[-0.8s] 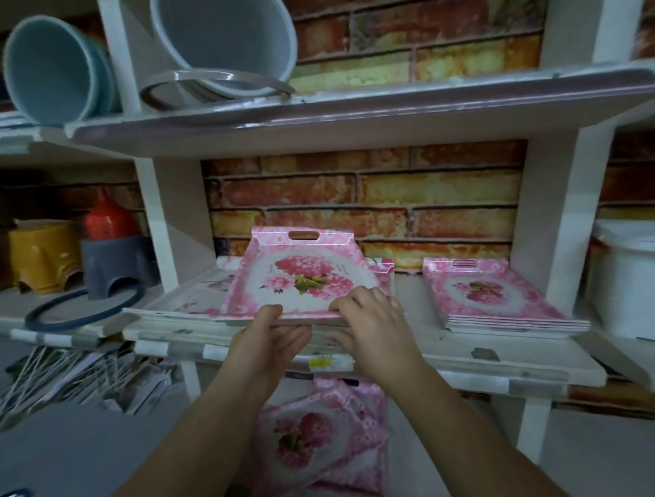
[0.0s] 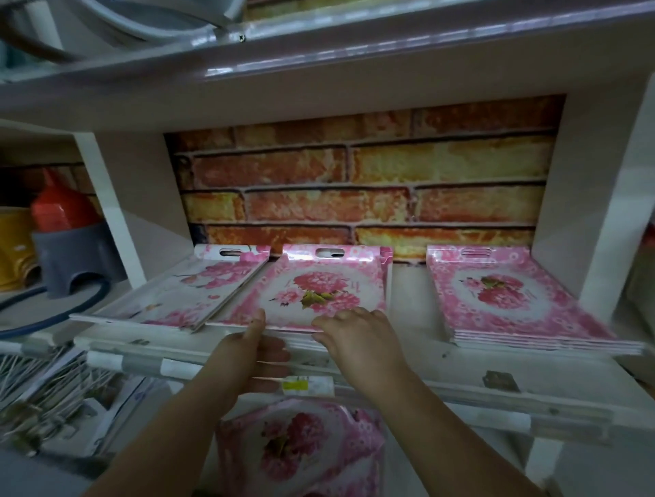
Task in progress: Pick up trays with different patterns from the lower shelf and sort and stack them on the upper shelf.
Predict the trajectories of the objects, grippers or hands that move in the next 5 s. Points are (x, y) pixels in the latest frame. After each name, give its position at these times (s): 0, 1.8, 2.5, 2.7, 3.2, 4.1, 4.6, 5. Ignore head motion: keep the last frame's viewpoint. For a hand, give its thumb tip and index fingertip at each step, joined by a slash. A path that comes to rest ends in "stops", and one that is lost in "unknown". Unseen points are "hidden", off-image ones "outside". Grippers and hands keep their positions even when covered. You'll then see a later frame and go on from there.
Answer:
pink floral tray: (312, 292) hidden (313, 319) (313, 319) (313, 319) (313, 319) (313, 319) hidden
pink floral tray: (294, 447) (301, 438) (354, 456) (281, 475) outside (30, 322) (258, 319) (326, 305)
left hand: (263, 311)/(283, 351) (223, 494)/outside outside outside/(170, 473) outside/(97, 406) outside (212, 388)/(177, 346) (304, 367)/(297, 328)
right hand: (312, 331)/(312, 320) outside (255, 474)/(255, 467) (239, 464)/(252, 472) (151, 493)/outside outside (294, 394)/(304, 396) (369, 358)/(367, 345)

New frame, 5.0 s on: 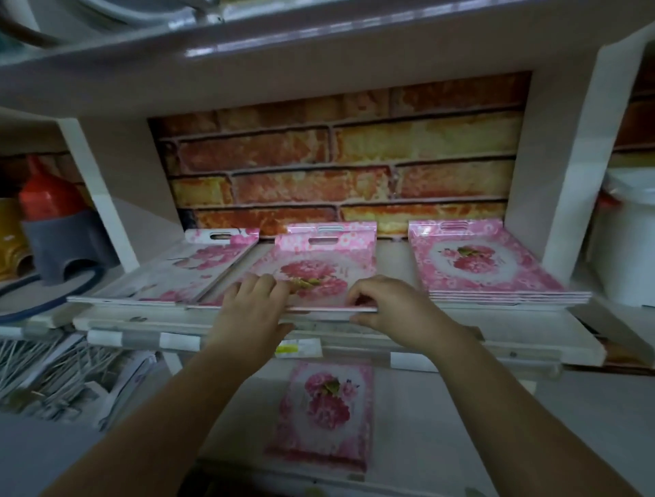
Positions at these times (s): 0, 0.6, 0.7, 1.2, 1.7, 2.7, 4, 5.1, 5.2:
pink floral tray: (325, 410) (325, 410) (325, 410) (325, 410) (325, 410) (313, 419) (143, 259) (313, 265) (315, 260)
left hand: (291, 327)/(284, 293) (307, 319)/(294, 262) (306, 318)/(292, 267) (272, 404)/(271, 372) (262, 473)/(266, 430) (251, 484)/(255, 429) (98, 462)/(50, 349) (276, 318)/(249, 266) (282, 314)/(258, 263)
right hand: (349, 315)/(347, 303) (333, 314)/(332, 271) (333, 314)/(331, 271) (282, 365)/(269, 358) (311, 456)/(299, 448) (300, 421)/(295, 408) (149, 311)/(215, 274) (265, 312)/(260, 264) (270, 309)/(267, 264)

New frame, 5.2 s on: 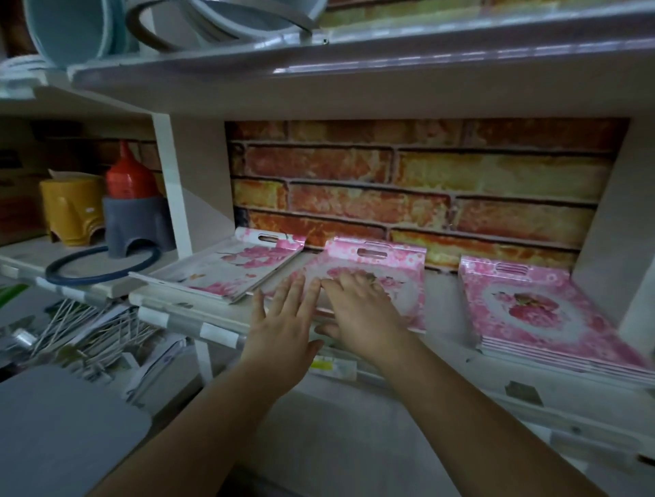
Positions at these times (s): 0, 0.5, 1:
left hand: (327, 330)/(313, 275) (335, 343)/(319, 290) (331, 357)/(315, 309)
right hand: (316, 323)/(319, 276) (321, 328)/(327, 289) (325, 332)/(326, 299)

